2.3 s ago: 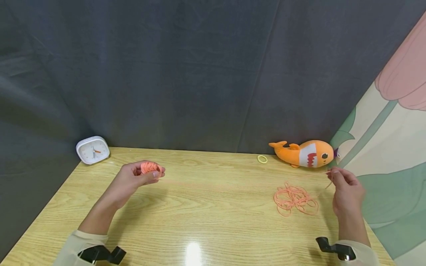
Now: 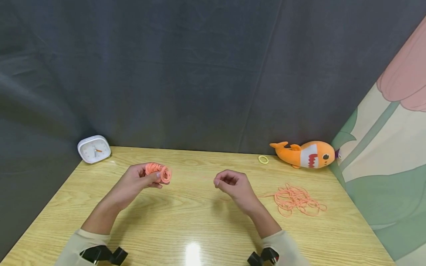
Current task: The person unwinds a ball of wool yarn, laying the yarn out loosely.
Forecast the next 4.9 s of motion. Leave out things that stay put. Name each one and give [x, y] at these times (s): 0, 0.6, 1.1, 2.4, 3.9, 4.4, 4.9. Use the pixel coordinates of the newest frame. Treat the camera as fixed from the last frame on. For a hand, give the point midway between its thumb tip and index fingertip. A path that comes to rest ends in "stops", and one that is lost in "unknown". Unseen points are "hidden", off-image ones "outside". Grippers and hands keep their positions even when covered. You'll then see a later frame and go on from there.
orange ball of wool yarn: [158, 173] [153, 171] stops
right hand: [220, 183] [245, 179] [270, 174] [342, 165] [339, 166] [265, 169] [215, 180]

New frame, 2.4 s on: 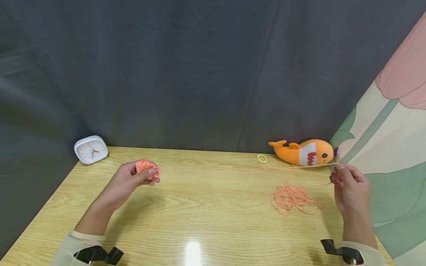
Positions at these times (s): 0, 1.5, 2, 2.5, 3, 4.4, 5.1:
orange ball of wool yarn: [147, 168] [149, 169] [149, 170] [149, 170] [150, 170] [153, 173] [156, 174]
right hand: [341, 164] [337, 165] [264, 168] [214, 180] [183, 191] [235, 172] [250, 168]

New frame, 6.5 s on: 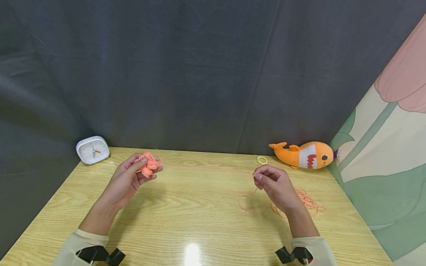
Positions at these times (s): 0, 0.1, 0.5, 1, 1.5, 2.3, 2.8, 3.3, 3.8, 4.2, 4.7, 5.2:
orange ball of wool yarn: [148, 164] [148, 164] [145, 162] [144, 160] [149, 166] [151, 170] [150, 172] [146, 170] [143, 169] [146, 171] [152, 174] [153, 175]
left hand: [155, 158] [154, 157] [151, 155] [147, 154] [153, 158] [159, 164] [162, 168] [158, 164] [155, 163] [158, 166] [164, 170] [164, 170]
right hand: [260, 176] [260, 178] [255, 197] [263, 191] [280, 176] [291, 168] [308, 165] [322, 168] [344, 167] [347, 168] [325, 163] [257, 165]

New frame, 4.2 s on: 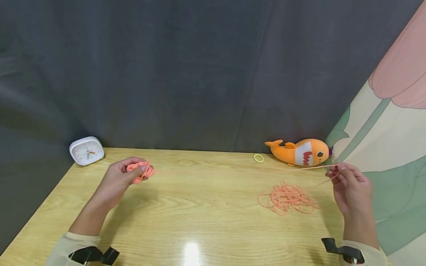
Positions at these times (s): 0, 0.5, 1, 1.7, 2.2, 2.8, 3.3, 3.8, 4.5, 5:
left hand: [152, 166] [159, 170] [159, 170] [160, 170] [159, 170] [159, 171] [159, 172] [157, 169] stops
right hand: [342, 165] [320, 160] [253, 163] [193, 182] [182, 192] [215, 177] [235, 169] [247, 164] [269, 160] [290, 159]

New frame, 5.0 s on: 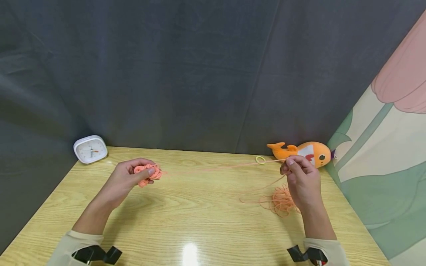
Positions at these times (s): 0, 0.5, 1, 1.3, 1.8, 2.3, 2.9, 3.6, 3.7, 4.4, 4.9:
right hand: [293, 161] [314, 159] [335, 158] [344, 160] [348, 160] [358, 162] [348, 161] [300, 158] [287, 159] [221, 168] [198, 176]

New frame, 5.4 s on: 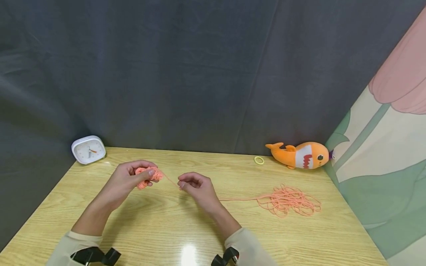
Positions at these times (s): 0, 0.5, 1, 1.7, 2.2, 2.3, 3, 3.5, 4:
right hand: [184, 182] [189, 184] [215, 175] [238, 171] [253, 166] [256, 165] [287, 157] [301, 158] [324, 157]

